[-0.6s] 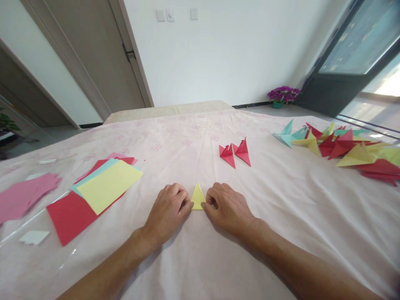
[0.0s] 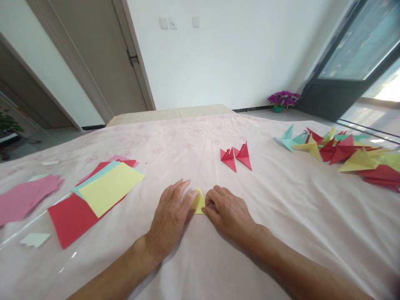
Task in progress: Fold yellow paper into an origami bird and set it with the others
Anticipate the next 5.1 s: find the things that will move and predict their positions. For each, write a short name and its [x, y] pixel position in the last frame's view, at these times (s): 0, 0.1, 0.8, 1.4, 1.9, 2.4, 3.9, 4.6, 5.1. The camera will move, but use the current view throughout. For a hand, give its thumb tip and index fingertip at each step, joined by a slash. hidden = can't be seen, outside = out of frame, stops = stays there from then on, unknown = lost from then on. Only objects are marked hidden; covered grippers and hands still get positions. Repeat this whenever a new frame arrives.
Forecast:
yellow origami bird: [199, 203] [199, 203] [200, 203] [200, 204] [201, 212] [201, 216] [201, 208] [202, 210] [200, 217]
left hand: [191, 205]/[197, 195] [192, 206]/[201, 196] [195, 209]/[200, 190] [192, 210]/[198, 191] [189, 209]/[191, 195] [200, 234]/[199, 194] [204, 229]/[202, 185] [192, 189]/[194, 187] [198, 192]/[196, 190]
right hand: [208, 207]/[210, 206] [207, 206]/[208, 207] [204, 207]/[207, 202] [212, 203]/[208, 200] [216, 205]/[210, 198] [204, 227]/[202, 207] [205, 218]/[202, 204] [225, 207]/[209, 203] [219, 210]/[204, 216]

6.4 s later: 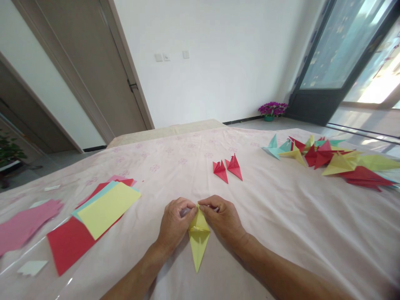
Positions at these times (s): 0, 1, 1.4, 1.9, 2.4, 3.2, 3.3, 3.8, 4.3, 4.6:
left hand: [196, 207]/[196, 212] [201, 210]/[201, 215] [197, 208]/[197, 214] [185, 202]/[188, 198] [182, 198]/[187, 189] [199, 246]/[192, 209] stops
right hand: [203, 206]/[199, 205] [201, 207]/[202, 211] [201, 202]/[201, 208] [208, 200]/[203, 197] [210, 198]/[205, 194] [205, 193]/[206, 188] stops

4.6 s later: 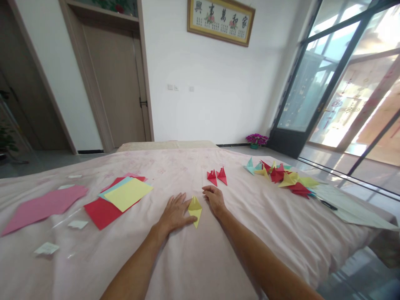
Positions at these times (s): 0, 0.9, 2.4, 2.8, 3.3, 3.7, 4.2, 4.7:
yellow origami bird: [195, 210] [191, 208] [187, 206] stops
left hand: [195, 219]/[193, 199] [189, 204]/[186, 189] [184, 192]/[185, 197] stops
right hand: [203, 188]/[203, 186] [197, 203]/[191, 202] [188, 194]/[188, 195] stops

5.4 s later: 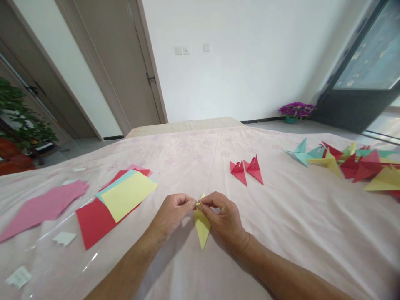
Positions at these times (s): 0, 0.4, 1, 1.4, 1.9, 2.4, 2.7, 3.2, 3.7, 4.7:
left hand: [197, 201]/[198, 207] [198, 202]/[198, 210] [195, 204]/[196, 210] [195, 206]/[199, 205] [196, 203]/[198, 205] [195, 204]/[198, 205] [194, 204]/[195, 204] [193, 203]/[196, 206] [192, 204]/[196, 206] [194, 205]/[191, 201]

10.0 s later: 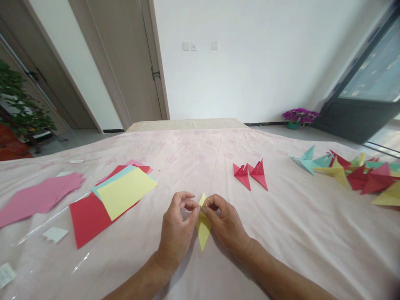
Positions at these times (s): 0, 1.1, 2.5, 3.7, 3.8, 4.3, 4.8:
yellow origami bird: [204, 223] [204, 224] [204, 224] [271, 174] [271, 174] [272, 173] [274, 175]
left hand: [197, 207]/[192, 198] [199, 209]/[194, 198] [204, 218]/[195, 187] [193, 206]/[195, 202] stops
right hand: [206, 208]/[206, 212] [208, 211]/[208, 211] [215, 219]/[212, 218] [273, 171]/[272, 168] [273, 171]/[272, 168] [272, 169]/[272, 165] [274, 165]/[271, 162]

